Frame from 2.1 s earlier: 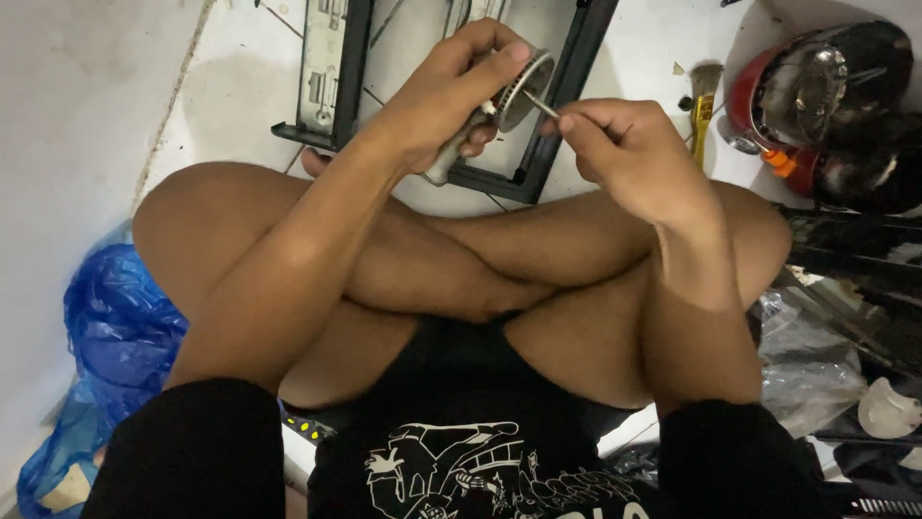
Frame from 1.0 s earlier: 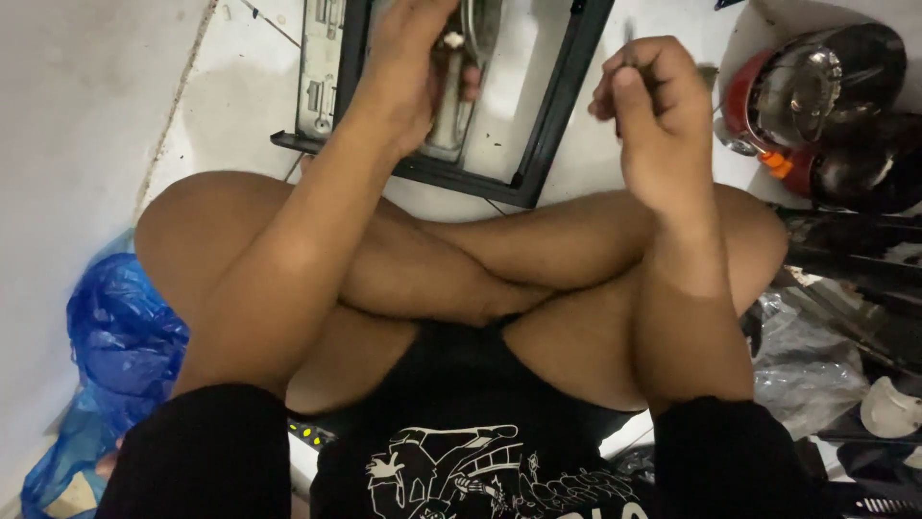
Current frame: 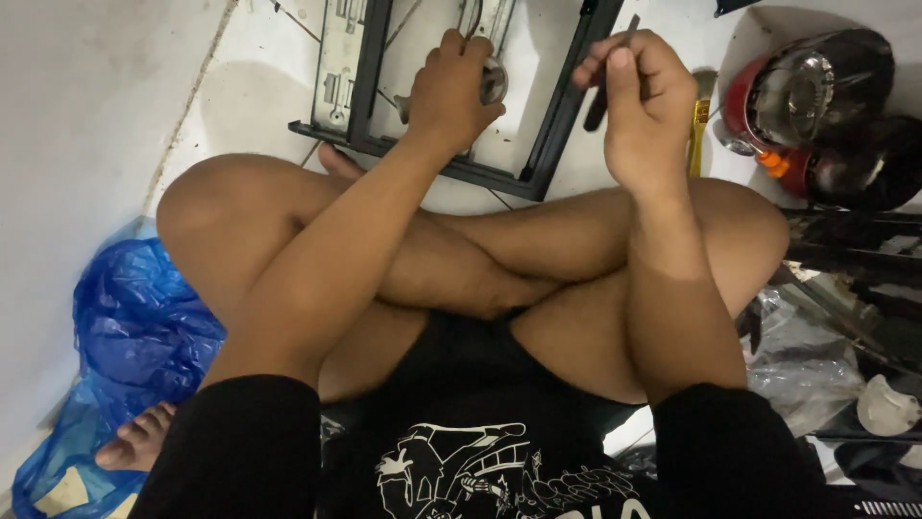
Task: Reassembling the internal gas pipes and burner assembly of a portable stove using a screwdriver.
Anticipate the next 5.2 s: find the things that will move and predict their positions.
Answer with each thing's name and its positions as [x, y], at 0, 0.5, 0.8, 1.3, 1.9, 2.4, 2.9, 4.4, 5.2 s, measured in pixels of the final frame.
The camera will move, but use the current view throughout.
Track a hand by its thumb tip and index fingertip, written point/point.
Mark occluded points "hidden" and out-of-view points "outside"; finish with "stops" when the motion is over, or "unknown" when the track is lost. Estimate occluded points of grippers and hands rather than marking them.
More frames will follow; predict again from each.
metal stove burner with pipe: [491, 84] [496, 85] [447, 88] stops
black screwdriver handle: [596, 107] [610, 141] [566, 94] [568, 111] [583, 134] [560, 116] [552, 90] [585, 152] [582, 114]
metal screwdriver shaft: [631, 32] [655, 21] [627, 30] [617, 78] [607, 123] [600, 88] [589, 66] [627, 129] [614, 105]
left hand: [488, 110]/[484, 51] [511, 90]/[495, 26] [572, 137]/[568, 70] [559, 128]/[546, 109] [577, 151]/[558, 144] [552, 133]/[541, 115] [549, 111]/[539, 98] [604, 120]/[575, 177] [583, 133]/[563, 117]
right hand: [615, 53]/[595, 56] [653, 38]/[627, 51] [616, 49]/[594, 48] [635, 48]/[613, 46] [720, 42]/[689, 67] outside [622, 47]/[620, 49] [782, 30]/[745, 84] [728, 46]/[689, 33]

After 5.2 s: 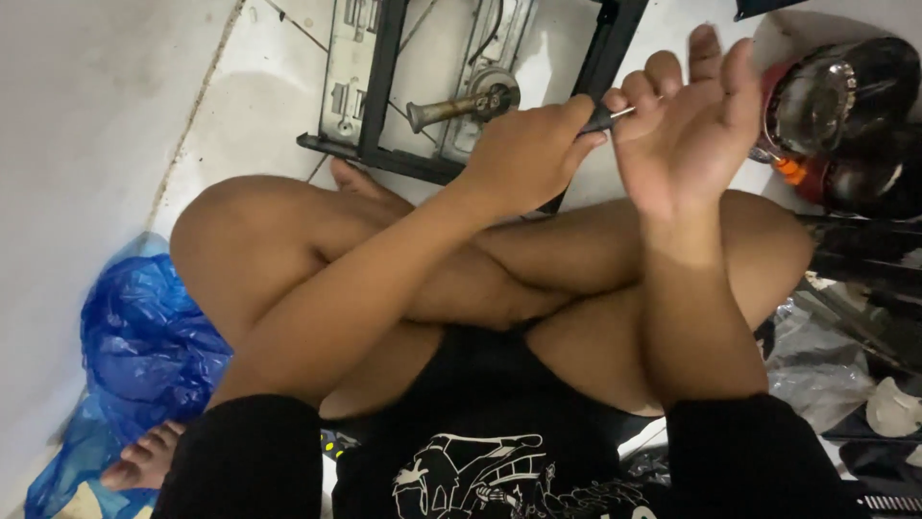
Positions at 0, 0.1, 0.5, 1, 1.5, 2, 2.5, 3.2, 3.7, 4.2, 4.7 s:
metal stove burner with pipe: [475, 98] [475, 98] [475, 98] [475, 98] [475, 98] [475, 98] [475, 98] [475, 98] [475, 98] [495, 92] [538, 64]
black screwdriver handle: [595, 120] [603, 125] [574, 133] [559, 106] [524, 46] [552, 86] [546, 77] [548, 81] [583, 51] [577, 64] [589, 39]
metal screwdriver shaft: [628, 111] [625, 125] [700, 107] [624, 83] [630, 60] [636, 37] [641, 37] [607, 71] [652, 23] [626, 34] [665, 27]
left hand: [595, 139]/[574, 122] [600, 140]/[574, 122] [577, 153]/[553, 156] [572, 129]/[575, 127] [554, 42]/[564, 70] [563, 101]/[578, 66] [565, 97]/[579, 55] [556, 101]/[566, 73] [561, 101]/[565, 17] [467, 116]/[454, 79] [507, 75]/[494, 57]
right hand: [746, 53]/[706, 39] [750, 53]/[703, 71] outside/[887, 50] [714, 40]/[701, 1] [597, 55]/[597, 49] [648, 33]/[669, 14] [618, 47]/[650, 26] [606, 75]/[615, 70] [599, 46]/[610, 24] [584, 63]/[605, 35] [603, 37]/[623, 15]

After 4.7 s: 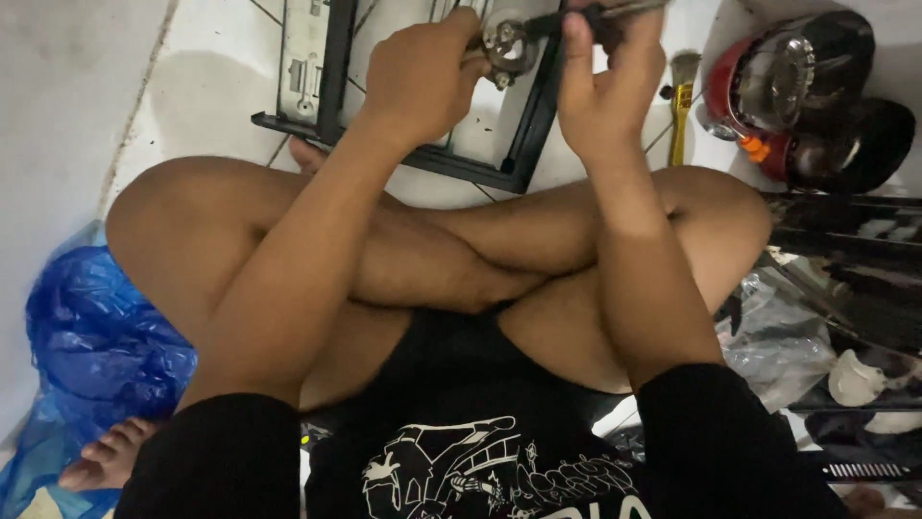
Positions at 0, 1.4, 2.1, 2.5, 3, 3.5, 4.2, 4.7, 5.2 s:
metal stove burner with pipe: [501, 48] [493, 43] [493, 23] [501, 28] [510, 33] stops
black screwdriver handle: [556, 23] [541, 40] [542, 23] [580, 15] [592, 22] [596, 15] [565, 25] [565, 27] [569, 19]
metal screwdriver shaft: [631, 9] [597, 45] [609, 42] [654, 60] [663, 77] [670, 68] [626, 53] stops
left hand: [478, 64]/[464, 46] [483, 59]/[467, 33] [483, 53]/[463, 26] [483, 54]/[467, 34] [489, 62]/[475, 38] [492, 58]/[472, 40] [492, 56]/[473, 36] [490, 63]/[469, 44] [488, 58]/[467, 37]
right hand: [570, 21]/outside [546, 48]/[567, 25] [555, 42]/[568, 11] [592, 43]/[626, 22] [606, 53]/[640, 34] [609, 47]/[644, 26] [569, 42]/[595, 17] [569, 41]/[599, 18] [575, 40]/[598, 9]

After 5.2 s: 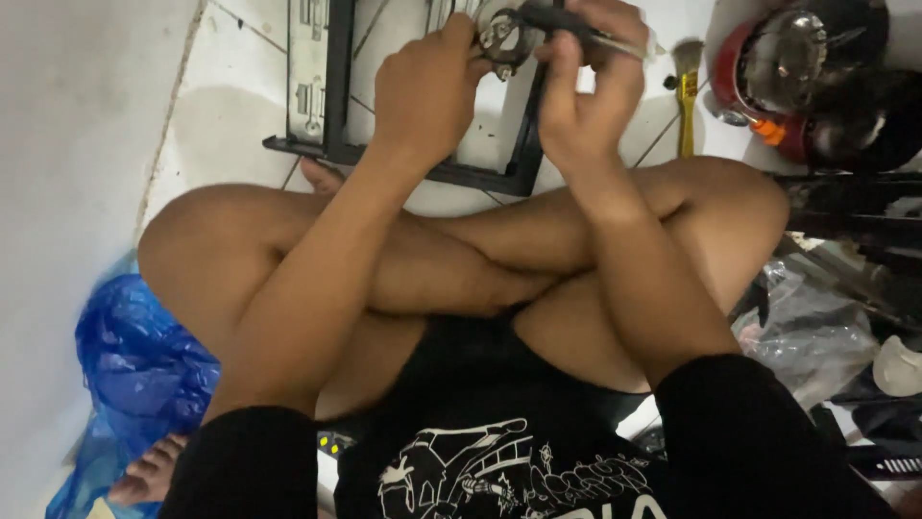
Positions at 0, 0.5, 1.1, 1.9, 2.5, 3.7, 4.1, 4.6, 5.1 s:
metal stove burner with pipe: [500, 37] [500, 36] [497, 34] [498, 37] [490, 39] [493, 51] outside outside hidden
black screwdriver handle: [555, 20] [551, 24] [567, 23] [566, 17] [539, 19] [553, 30] [536, 51] [603, 103] [697, 162]
metal screwdriver shaft: [619, 46] [617, 51] [637, 68] [643, 56] [594, 33] hidden [594, 34] [702, 100] [740, 137]
left hand: [480, 64]/[459, 45] [483, 64]/[457, 50] [481, 60]/[459, 42] [480, 63]/[461, 33] [476, 65]/[452, 37] [471, 66]/[457, 59] [420, 24]/[419, 29] [477, 53]/outside unknown
right hand: [562, 41]/[582, 8] [559, 42]/[578, 8] [579, 48]/[613, 29] [581, 37]/[610, 14] [546, 33]/[558, 6] [540, 37]/[553, 15] [558, 44]/[569, 28] [628, 107]/[669, 74] [615, 171]/[654, 113]

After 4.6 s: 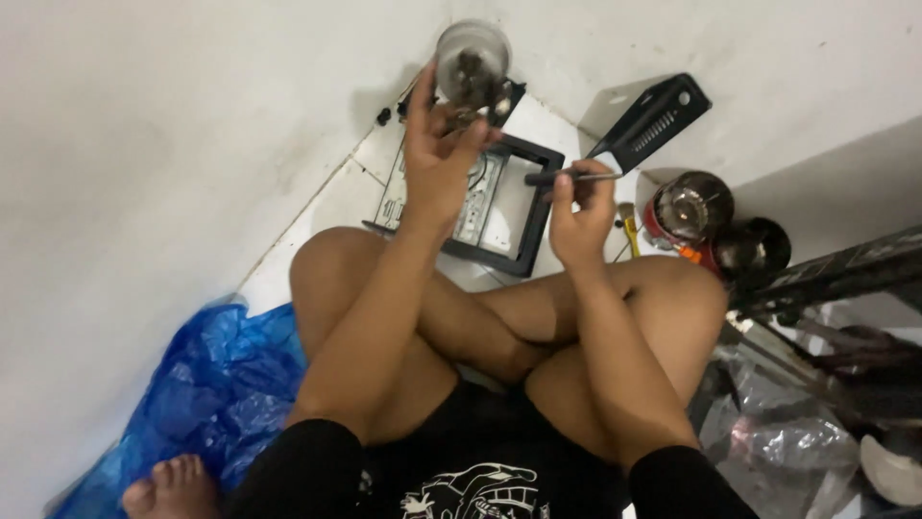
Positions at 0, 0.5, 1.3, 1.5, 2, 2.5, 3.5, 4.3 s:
metal stove burner with pipe: [470, 81] [565, 118] [540, 125] [515, 128] [495, 153] [484, 150] stops
black screwdriver handle: [547, 179] [587, 185] [592, 187] [573, 177] [556, 154] [544, 151] [531, 159] [511, 170]
metal screwdriver shaft: [595, 176] [611, 183] [642, 197] [639, 192] [614, 169] [599, 181] [580, 193] [554, 200]
left hand: [484, 133]/[431, 68] [568, 196]/[501, 104] [550, 182]/[483, 88] [509, 155]/[502, 96] [496, 179]/[490, 136] [491, 170]/[478, 138] [484, 185]/[478, 136] [482, 188]/[478, 139]
right hand: [561, 181]/[576, 164] [550, 190]/[563, 163] [592, 193]/[613, 177] [590, 187]/[616, 171] [569, 164]/[592, 149] [557, 181]/[578, 154] [541, 180]/[563, 165] [516, 177]/[524, 171]

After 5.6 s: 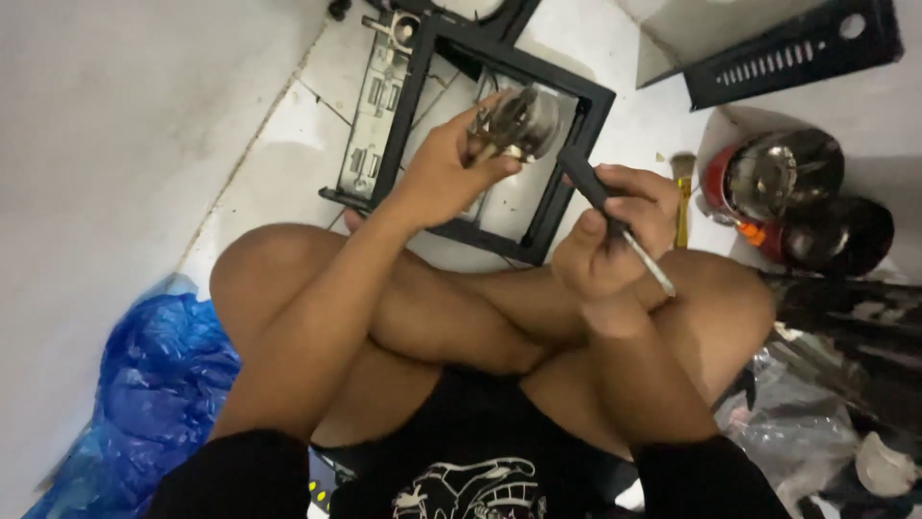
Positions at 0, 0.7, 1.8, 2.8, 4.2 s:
black screwdriver handle: [592, 186] [583, 183] [600, 214] [584, 194] [560, 178]
metal screwdriver shaft: [648, 264] [634, 257] [659, 306] [645, 273] [611, 250]
right hand: [593, 211]/[612, 199] [583, 209]/[601, 200] [613, 259]/[632, 242] [589, 225]/[605, 208] [560, 202]/[576, 192]

